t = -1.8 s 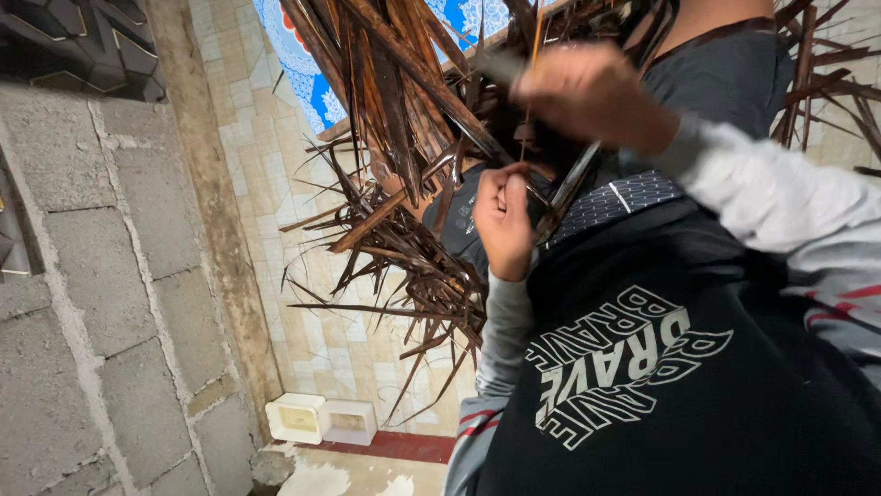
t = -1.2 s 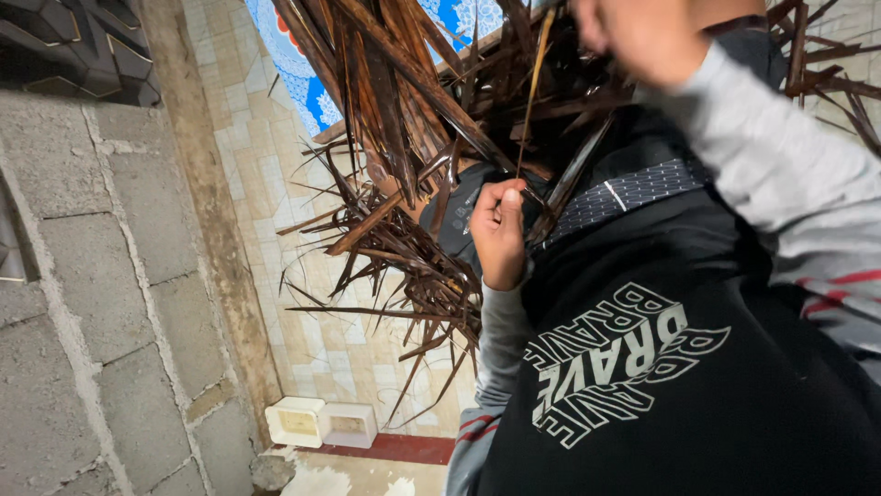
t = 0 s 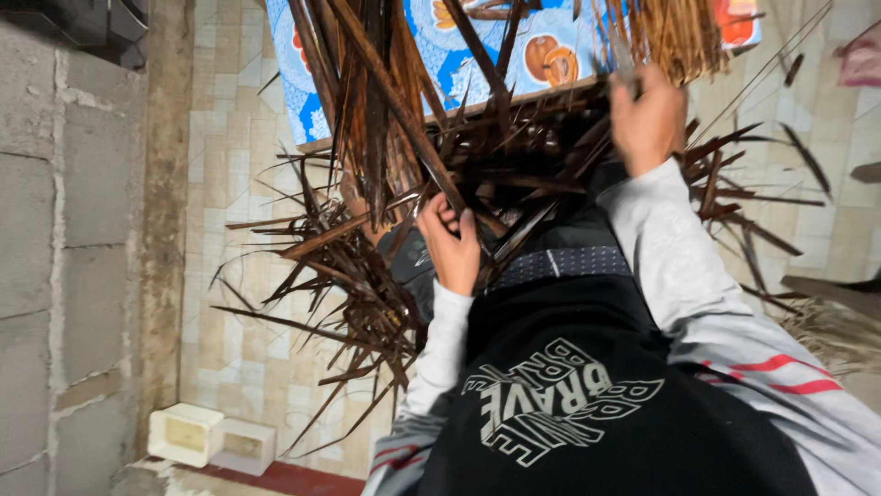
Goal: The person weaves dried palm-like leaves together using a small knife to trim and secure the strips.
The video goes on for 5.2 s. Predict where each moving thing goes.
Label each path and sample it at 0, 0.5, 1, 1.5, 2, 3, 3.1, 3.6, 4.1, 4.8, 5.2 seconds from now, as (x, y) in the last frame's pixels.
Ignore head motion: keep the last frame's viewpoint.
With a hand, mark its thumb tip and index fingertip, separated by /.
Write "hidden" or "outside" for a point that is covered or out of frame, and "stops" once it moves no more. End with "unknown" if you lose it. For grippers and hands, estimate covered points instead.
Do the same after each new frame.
small knife: (624, 66) (521, 134) (501, 154) (484, 157) (480, 181) (471, 192) (469, 189) (478, 201) (476, 196) (479, 179) (540, 160)
dried palm leaf with midrib: (399, 110) (406, 97) outside outside outside outside outside outside (517, 8) outside (525, 19)
left hand: (469, 212)/(442, 194) (479, 220)/(459, 207) (498, 190)/(474, 173) (506, 199)/(488, 170) (483, 194)/(482, 176) (474, 194)/(481, 188) (471, 185)/(483, 191) (478, 191)/(485, 207) (478, 193)/(479, 210) (485, 197)/(491, 218) (489, 218)/(490, 237)
right hand: (615, 77)/(634, 78) (515, 161)/(530, 112) (477, 175)/(479, 136) (484, 161)/(486, 171) (481, 186)/(481, 185) (479, 196)/(475, 203) (481, 195)/(478, 203) (492, 205)/(469, 202) (492, 203)/(495, 218) (501, 197)/(483, 165) (525, 163)/(511, 126)

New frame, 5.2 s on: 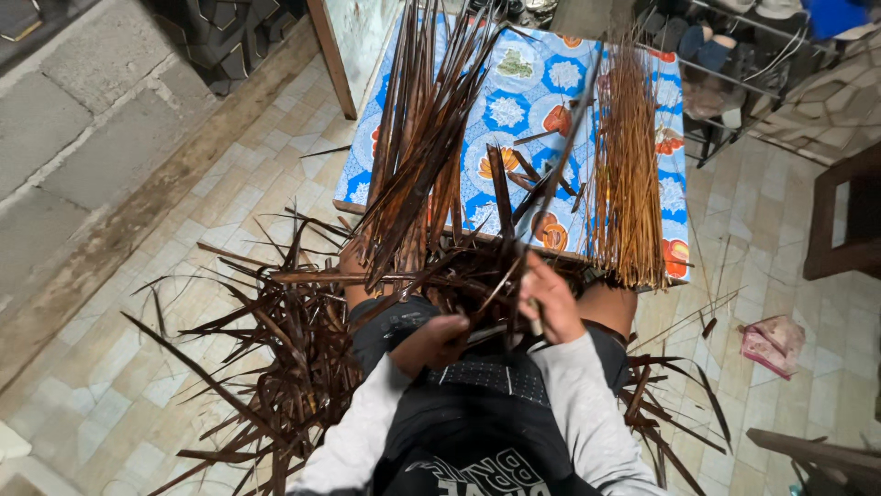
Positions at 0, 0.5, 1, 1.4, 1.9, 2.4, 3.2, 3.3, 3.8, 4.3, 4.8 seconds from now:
small knife: (529, 287) (514, 277) (526, 262) (479, 269) (475, 272) (461, 279) (507, 262) (503, 266) (502, 264) (509, 261) (489, 263)
dried palm leaf with midrib: (553, 186) (558, 199) (593, 196) (535, 196) (521, 206) (507, 230) (520, 232) (517, 233) (522, 239) (517, 245) (503, 246)
long brown leaf strip: hidden hidden hidden hidden hidden hidden (538, 354) (539, 355) (561, 351) (599, 338) (614, 352)
left hand: (469, 319)/(463, 337) (471, 311)/(477, 307) (439, 285)/(450, 281) (466, 284)/(474, 270) (463, 292)/(474, 285) (458, 290)/(463, 282) (452, 307)/(453, 300) (448, 309)/(451, 298) (449, 307)/(450, 297) (463, 303)/(461, 303) (470, 300)/(473, 292)
right hand: (517, 284)/(515, 253) (514, 288)/(514, 254) (521, 264)/(520, 231) (485, 290)/(481, 257) (482, 294)/(476, 265) (472, 303)/(464, 275) (506, 279)/(503, 250) (501, 284)/(493, 255) (502, 271)/(495, 282) (508, 279)/(497, 251) (496, 286)/(491, 262)

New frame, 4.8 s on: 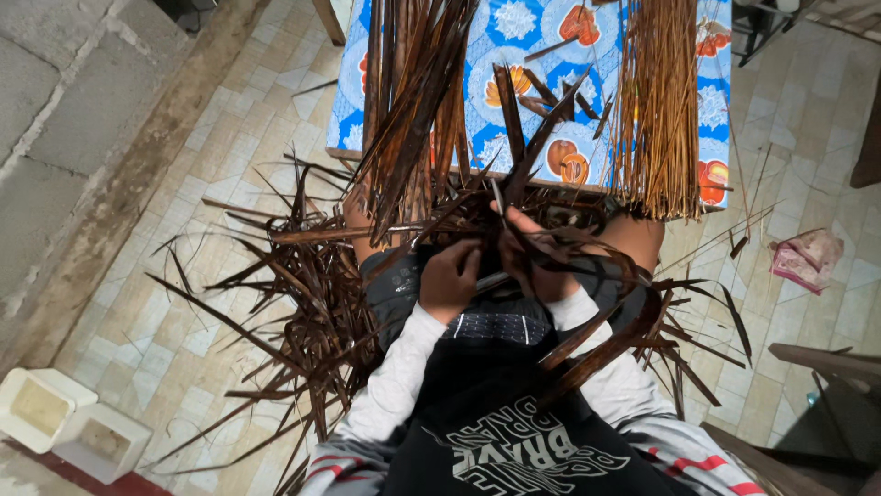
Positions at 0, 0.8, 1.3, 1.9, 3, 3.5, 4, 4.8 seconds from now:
small knife: (501, 207) (482, 230) (485, 231) (512, 216) (509, 223) (522, 230) (507, 245) (504, 253)
dried palm leaf with midrib: (516, 186) (507, 224) (505, 223) (497, 224) (507, 224) (516, 218) (516, 226) (514, 228)
long brown leaf strip: (640, 296) (634, 311) (629, 284) (629, 321) (562, 243) stops
left hand: (482, 249)/(485, 239) (482, 245)/(484, 242) (453, 234)/(458, 220) (479, 262)/(468, 245) (462, 260)/(465, 255) (469, 261)/(479, 263) (494, 261)/(488, 250) (500, 253)/(506, 247)
right hand: (509, 232)/(504, 204) (496, 251)/(492, 223) (492, 233)/(483, 241) (524, 234)/(510, 212) (520, 236)/(503, 210) (525, 236)/(508, 202) (517, 253)/(501, 223) (507, 260)/(492, 233)

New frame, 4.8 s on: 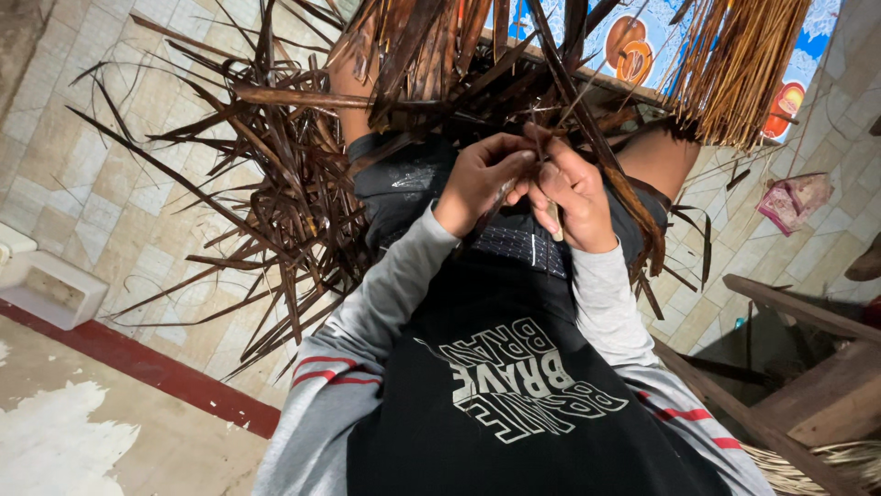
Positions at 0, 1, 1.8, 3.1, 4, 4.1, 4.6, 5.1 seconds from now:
small knife: (541, 158) (632, 121) (557, 186) (628, 134) (597, 128) (590, 135) (577, 133) (615, 117)
dried palm leaf with midrib: (557, 127) (601, 127) (575, 128) (611, 121) (603, 110) (605, 111) (605, 103) (588, 119)
left hand: (530, 155)/(537, 147) (530, 192)/(532, 189) (524, 180)/(533, 173) (520, 180)/(537, 165) (527, 165)/(539, 155) (522, 166)/(535, 154) (546, 148)/(559, 136) (520, 169)/(531, 166)
right hand: (544, 168)/(531, 130) (639, 114)/(618, 84) (564, 170)/(547, 134) (633, 120)/(623, 90) (598, 138)/(593, 95) (590, 142)/(591, 100) (577, 143)/(571, 107) (608, 122)/(592, 92)

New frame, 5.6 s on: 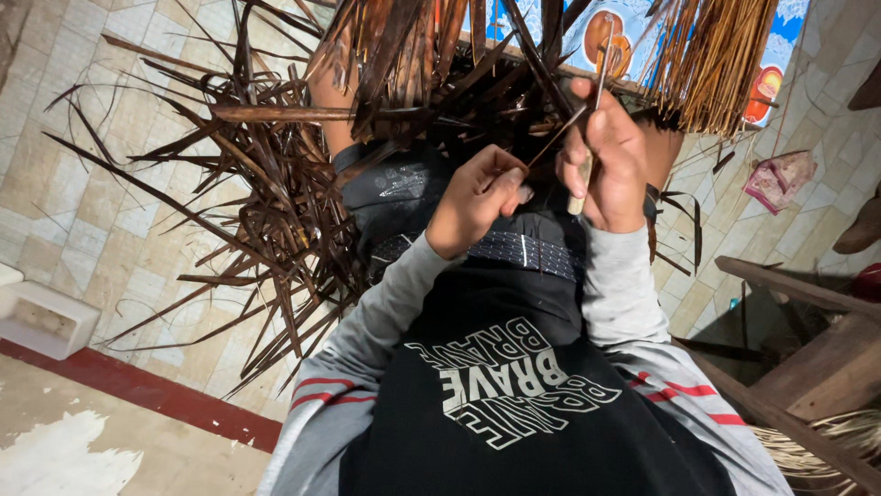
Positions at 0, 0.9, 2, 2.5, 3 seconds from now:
small knife: (595, 113) (569, 131) (542, 153) (514, 132) (503, 144)
dried palm leaf with midrib: (567, 124) (570, 111) (576, 113) (542, 116) (528, 119)
left hand: (517, 172)/(527, 173) (507, 177)/(513, 172) (501, 178)/(508, 170) (481, 176)/(489, 166) (477, 177)/(489, 165)
right hand: (592, 118)/(574, 82) (571, 134)/(548, 116) (545, 160)/(537, 127) (524, 158)/(516, 126) (504, 169)/(502, 134)

